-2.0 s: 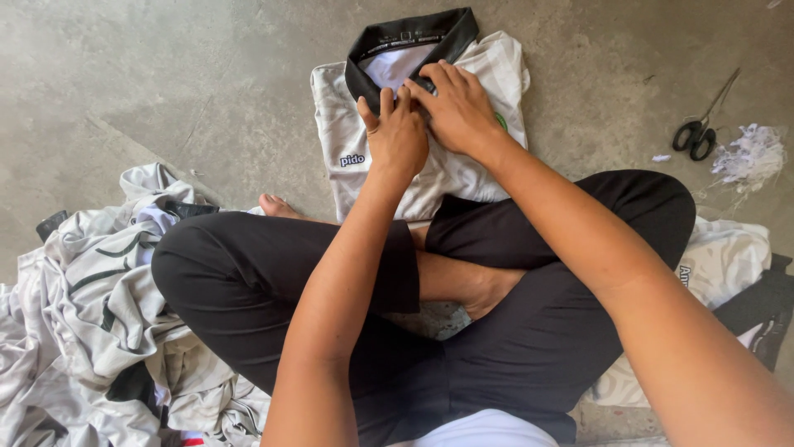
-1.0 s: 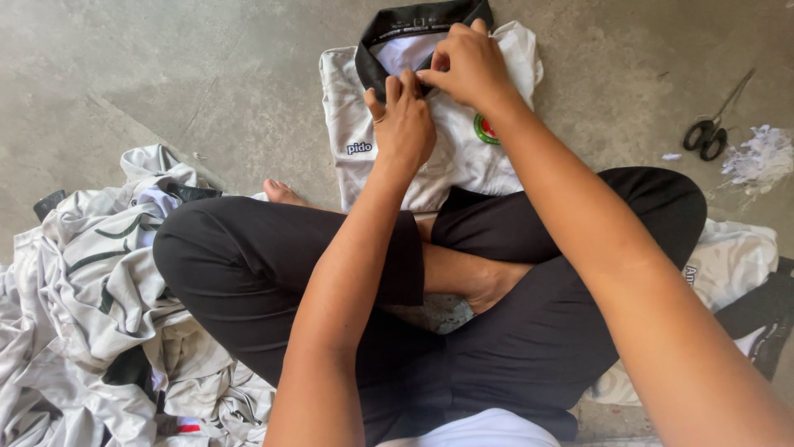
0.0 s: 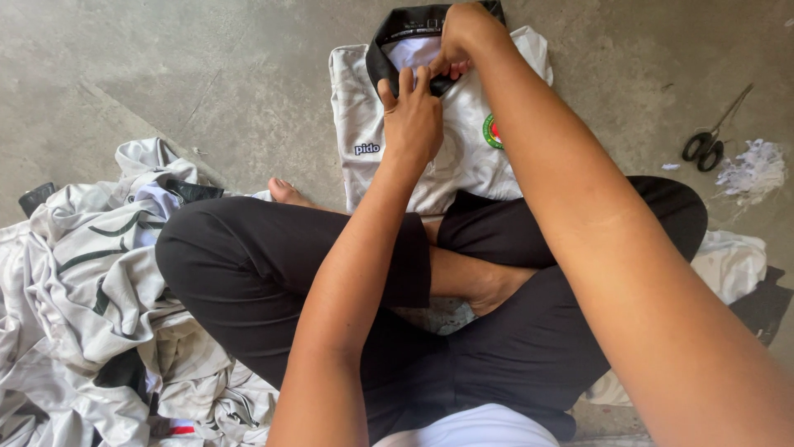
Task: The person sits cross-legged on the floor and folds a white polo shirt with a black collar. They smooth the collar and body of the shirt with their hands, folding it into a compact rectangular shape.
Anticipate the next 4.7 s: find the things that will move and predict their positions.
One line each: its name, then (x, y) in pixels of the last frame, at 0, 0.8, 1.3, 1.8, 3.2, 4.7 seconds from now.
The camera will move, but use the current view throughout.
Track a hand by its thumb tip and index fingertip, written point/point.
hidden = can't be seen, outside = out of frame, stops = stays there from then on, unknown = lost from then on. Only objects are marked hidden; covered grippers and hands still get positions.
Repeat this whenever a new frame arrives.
right hand: (427, 76)/(450, 80) (431, 72)/(448, 65) (456, 52)/(470, 37) (480, 29)/(489, 23) (506, 14)/(494, 12) (433, 72)/(455, 59)

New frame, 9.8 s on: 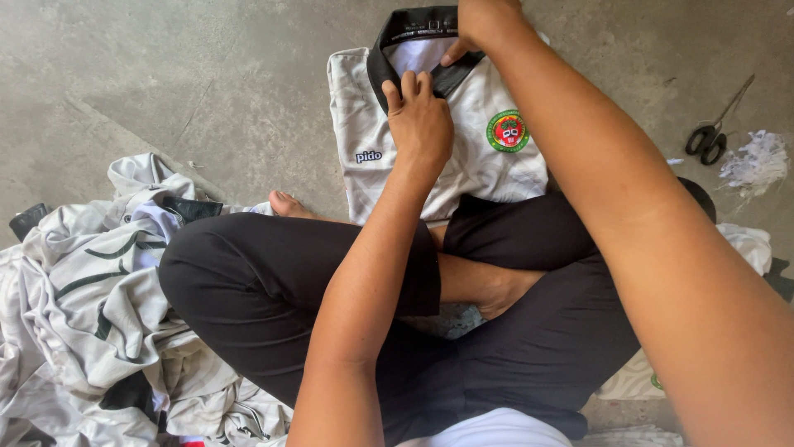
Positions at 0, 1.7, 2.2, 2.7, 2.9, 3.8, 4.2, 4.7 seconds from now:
left hand: (434, 112)/(434, 111) (431, 115)/(433, 116) (430, 112)/(432, 111) (428, 113)/(428, 100) (426, 110)/(423, 96) (432, 109)/(430, 106) (434, 116)/(434, 108) (436, 111)/(429, 87)
right hand: (439, 66)/(476, 27) (482, 21)/(492, 22) (458, 43)/(476, 18) (421, 86)/(471, 45) (415, 92)/(460, 35) (420, 83)/(461, 33) (423, 87)/(467, 38) (423, 83)/(466, 44)

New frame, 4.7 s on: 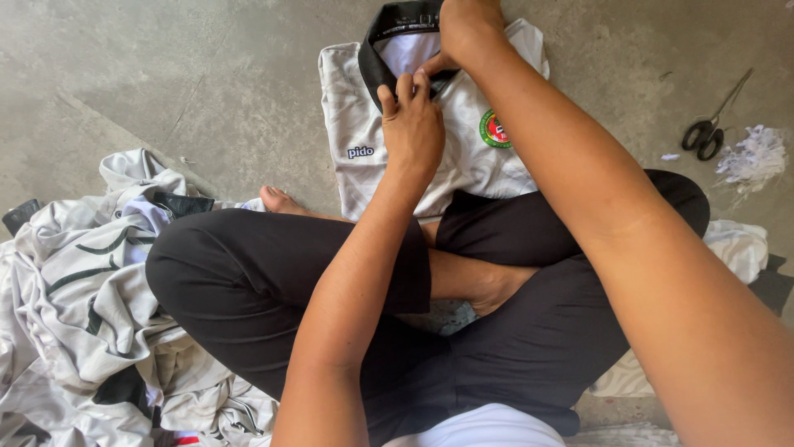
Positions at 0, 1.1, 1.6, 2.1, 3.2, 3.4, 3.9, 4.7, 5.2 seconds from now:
white polo shirt with black collar: (433, 112) (436, 110) (435, 112) (438, 112) (451, 168) (448, 175) (484, 155) (483, 109) (487, 104)
left hand: (429, 107)/(422, 83) (431, 108)/(430, 106) (429, 111)/(430, 108) (418, 105)/(423, 93) (393, 209)/(389, 179) (402, 224)/(389, 186) (423, 197)/(422, 179) (407, 27)/(419, 33) (420, 40)/(417, 26)

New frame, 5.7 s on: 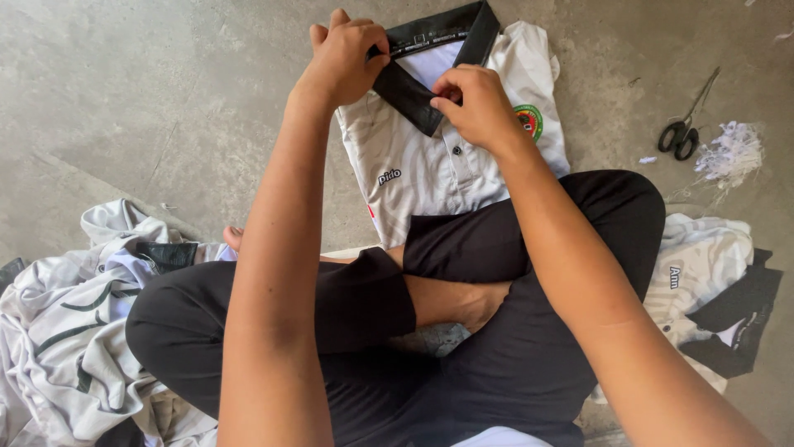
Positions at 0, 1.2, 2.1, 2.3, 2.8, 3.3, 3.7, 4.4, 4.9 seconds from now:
left hand: (383, 57)/(381, 59) (381, 50)/(387, 42) (375, 54)/(379, 34) (379, 47)/(348, 54) (319, 73)/(332, 81) (312, 60)/(315, 68) (391, 70)/(381, 58) (423, 94)/(396, 71) (374, 53)/(383, 39)
right hand: (432, 100)/(434, 95) (435, 85)/(433, 75) (428, 105)/(427, 74) (427, 105)/(426, 77) (428, 106)/(426, 78) (429, 105)/(426, 80) (429, 106)/(427, 81) (445, 104)/(444, 95) (431, 112)/(441, 111)

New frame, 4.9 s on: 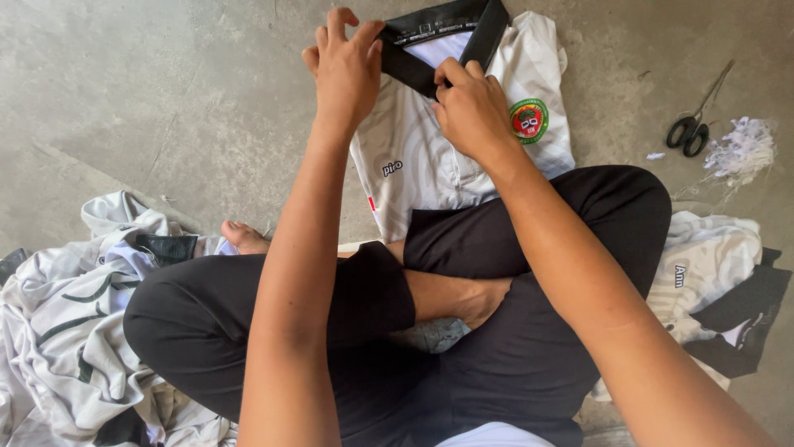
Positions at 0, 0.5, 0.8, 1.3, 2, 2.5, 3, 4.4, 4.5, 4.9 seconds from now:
left hand: (372, 43)/(381, 29) (368, 31)/(362, 29) (396, 41)/(383, 13) (451, 80)/(418, 58) (445, 80)/(416, 68) (456, 87)/(411, 50) (440, 79)/(411, 24) (401, 38)/(394, 19) (435, 75)/(423, 68) (454, 88)/(414, 50)
right hand: (431, 104)/(442, 103) (425, 102)/(437, 87) (425, 112)/(431, 84) (435, 171)/(439, 115) (445, 143)/(449, 90) (449, 140)/(451, 109) (445, 138)/(448, 102) (441, 140)/(447, 107) (442, 139)/(448, 102) (439, 140)/(448, 123)

